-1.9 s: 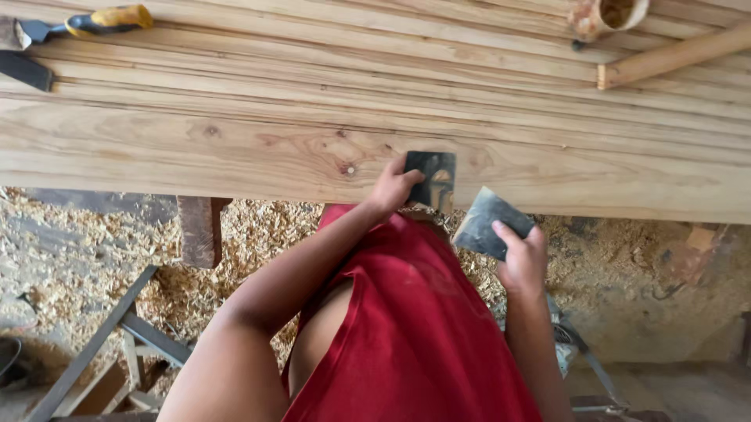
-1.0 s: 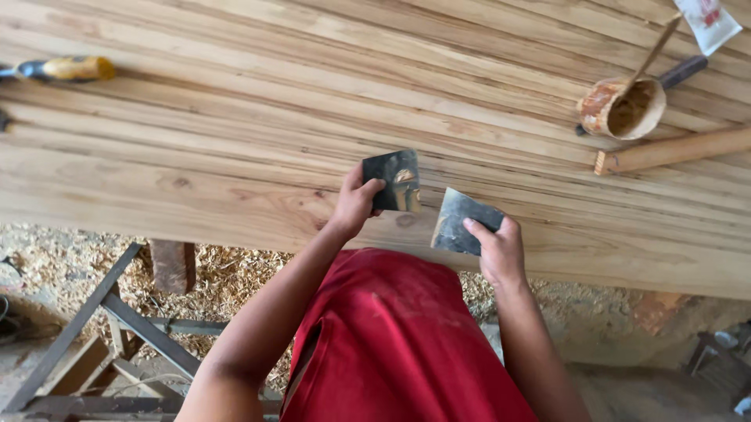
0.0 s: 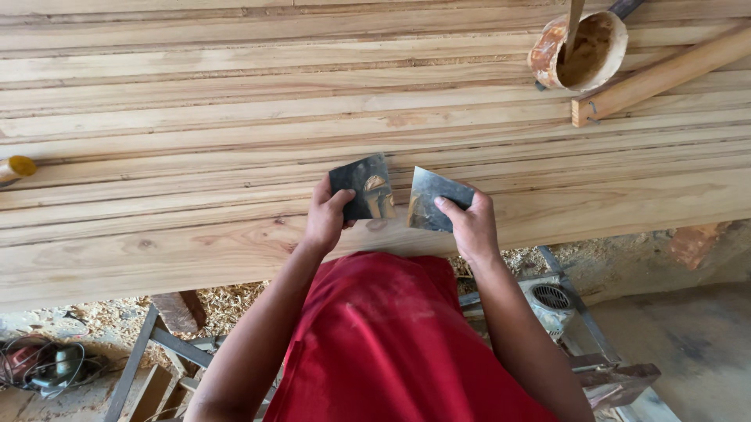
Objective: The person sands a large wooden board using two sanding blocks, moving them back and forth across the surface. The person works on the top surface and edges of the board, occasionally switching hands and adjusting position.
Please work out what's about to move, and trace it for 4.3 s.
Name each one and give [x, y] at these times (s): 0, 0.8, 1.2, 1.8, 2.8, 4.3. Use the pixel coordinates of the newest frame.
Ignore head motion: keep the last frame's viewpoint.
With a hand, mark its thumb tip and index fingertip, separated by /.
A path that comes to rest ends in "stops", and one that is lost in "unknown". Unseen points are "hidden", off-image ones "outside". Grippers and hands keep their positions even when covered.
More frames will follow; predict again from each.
dark metal scraper with putty smear: [361, 189] [360, 188] [368, 199] [386, 229] [480, 248] [584, 200]
gray metal scraper: [441, 200] [435, 199] [439, 220] [460, 271] [569, 271] [632, 219]
left hand: [350, 190]/[351, 182] [347, 191]/[349, 180] [354, 199]/[356, 190] [375, 229]/[379, 219] [474, 247]/[476, 233] [578, 205]/[580, 193]
right hand: [437, 200]/[438, 188] [430, 199]/[432, 189] [436, 218]/[438, 205] [461, 270]/[466, 260] [569, 270]/[569, 259] [638, 221]/[636, 211]

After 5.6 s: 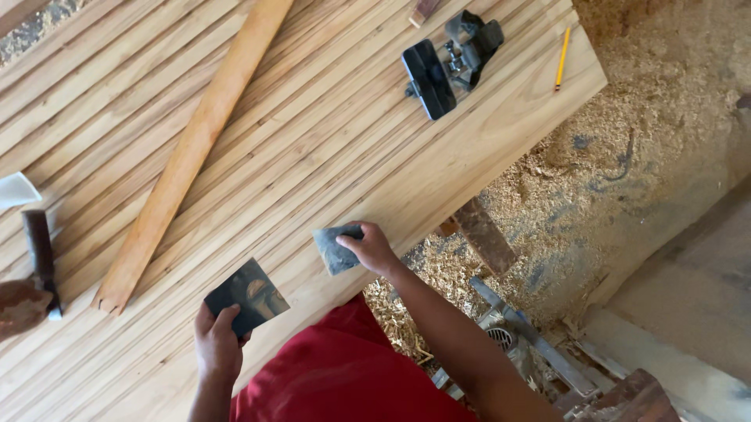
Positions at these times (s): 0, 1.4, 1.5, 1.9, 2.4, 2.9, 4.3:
dark metal scraper with putty smear: [246, 298] [253, 296] [254, 300] [291, 312] [385, 279] [459, 236] [403, 231]
gray metal scraper: [339, 249] [336, 240] [340, 239] [399, 294] [486, 291] [547, 239] [480, 141]
left hand: [235, 306]/[234, 297] [241, 304]/[239, 293] [243, 307]/[241, 297] [279, 317]/[278, 308] [378, 281]/[378, 270] [457, 245]/[445, 230] [407, 243]/[395, 234]
right hand: [338, 240]/[340, 234] [337, 233]/[338, 226] [340, 229]/[342, 223] [403, 286]/[405, 277] [492, 287]/[491, 280] [553, 242]/[543, 232] [481, 143]/[473, 136]

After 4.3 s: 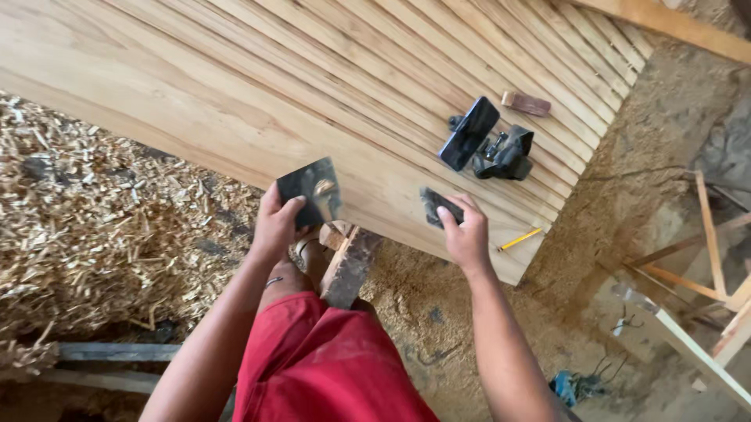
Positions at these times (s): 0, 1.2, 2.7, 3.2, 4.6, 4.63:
dark metal scraper with putty smear: [310, 193] [337, 215] stops
gray metal scraper: [441, 209] [434, 175] [439, 175] stops
left hand: [301, 204]/[301, 187] [328, 219]/[330, 205] [327, 215]/[328, 199] [328, 218]/[330, 204] [327, 213]/[328, 196] [327, 213]/[327, 197]
right hand: [441, 210]/[442, 200] [444, 181]/[439, 175] [450, 173]/[447, 168] [449, 176]/[447, 173] stops

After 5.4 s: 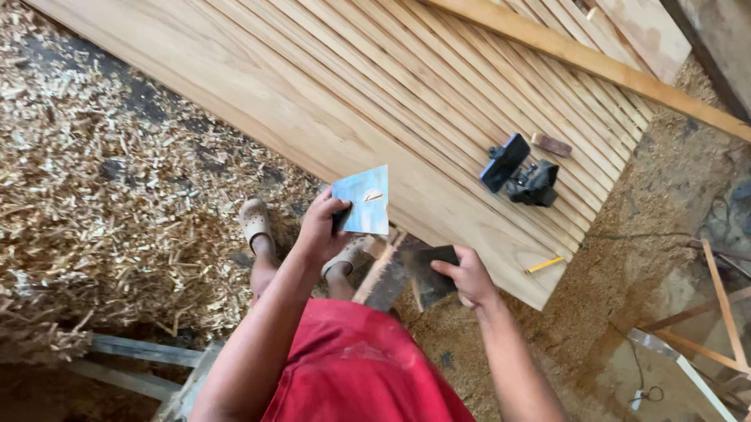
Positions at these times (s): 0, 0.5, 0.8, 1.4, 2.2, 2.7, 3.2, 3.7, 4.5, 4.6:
dark metal scraper with putty smear: [359, 202] [216, 194] [187, 171] [158, 73] outside outside outside outside outside outside
gray metal scraper: [431, 274] [332, 227] [303, 189] [276, 74] [267, 26] [208, 2] [205, 28] outside outside outside
left hand: [348, 203]/[357, 187] [197, 189]/[207, 174] [169, 170]/[177, 152] [136, 65]/[145, 55] outside outside outside outside outside outside
right hand: [432, 265]/[429, 254] [336, 214]/[332, 205] [305, 174]/[301, 165] [276, 57]/[272, 53] [270, 13]/[271, 5] outside [208, 4]/outside outside outside outside

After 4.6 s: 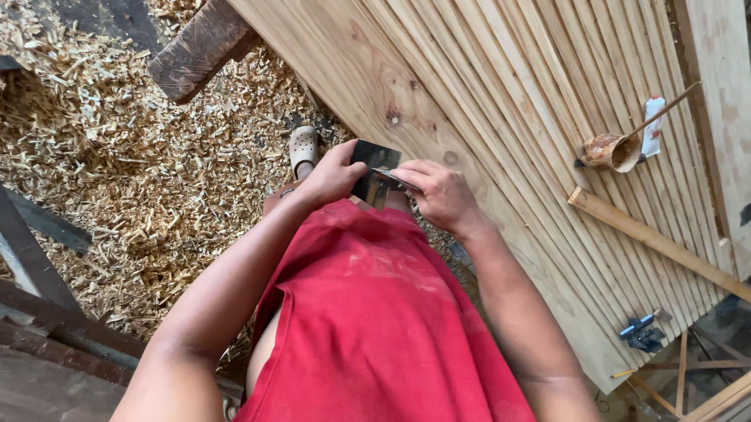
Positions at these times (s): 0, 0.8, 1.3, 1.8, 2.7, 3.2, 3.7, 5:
dark metal scraper with putty smear: [372, 172] [296, 128] [299, 143] [335, 143] [317, 111] [348, 106] [378, 78] [447, 76]
gray metal scraper: [397, 182] [395, 140] [383, 119] [371, 155] [360, 145] [381, 142] [433, 104] [488, 122]
left hand: [364, 165]/[373, 155] [285, 136]/[280, 113] [288, 151]/[288, 130] [321, 142]/[321, 123] [303, 117]/[309, 99] [339, 105]/[344, 78] [363, 82]/[366, 64] [442, 67]/[445, 54]
right hand: [409, 182]/[393, 170] [393, 149]/[384, 131] [386, 136]/[377, 123] [377, 163]/[369, 142] [381, 167]/[367, 140] [397, 150]/[377, 131] [456, 120]/[439, 101] [488, 124]/[492, 106]

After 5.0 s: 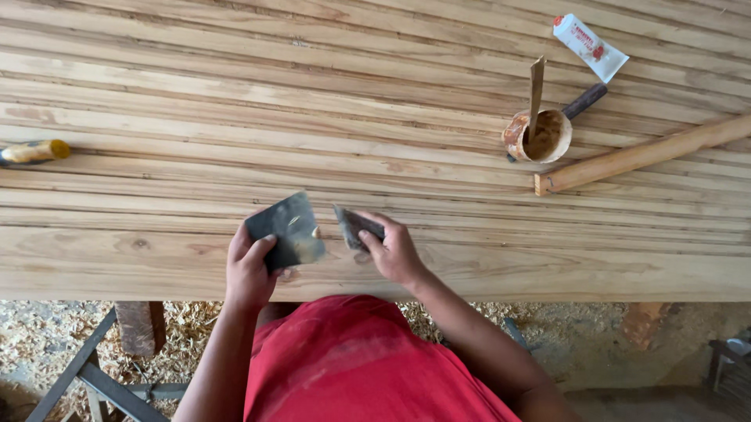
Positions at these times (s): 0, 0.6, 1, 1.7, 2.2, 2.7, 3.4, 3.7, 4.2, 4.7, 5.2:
dark metal scraper with putty smear: [285, 232] [261, 190] [275, 228] [272, 237] [285, 217] [255, 215] [255, 268] [249, 300] [192, 373] [228, 396] [298, 416]
gray metal scraper: [358, 229] [399, 162] [393, 106] [399, 116] [326, 195] [331, 230] [305, 264] [256, 314] outside outside outside
left hand: [270, 238]/[271, 213] [250, 202]/[241, 187] [266, 236]/[260, 224] [261, 239]/[253, 225] [272, 224]/[269, 208] [240, 227]/[239, 209] [243, 275]/[237, 255] [235, 304]/[234, 291] [179, 376]/[178, 364] [217, 400]/[217, 388] [286, 418]/[290, 411]
right hand: [359, 232]/[352, 211] [412, 161]/[388, 158] [409, 112]/[393, 102] [413, 113]/[390, 104] [334, 202]/[318, 184] [351, 239]/[326, 221] [312, 269]/[290, 254] [262, 317]/[239, 303] outside outside outside

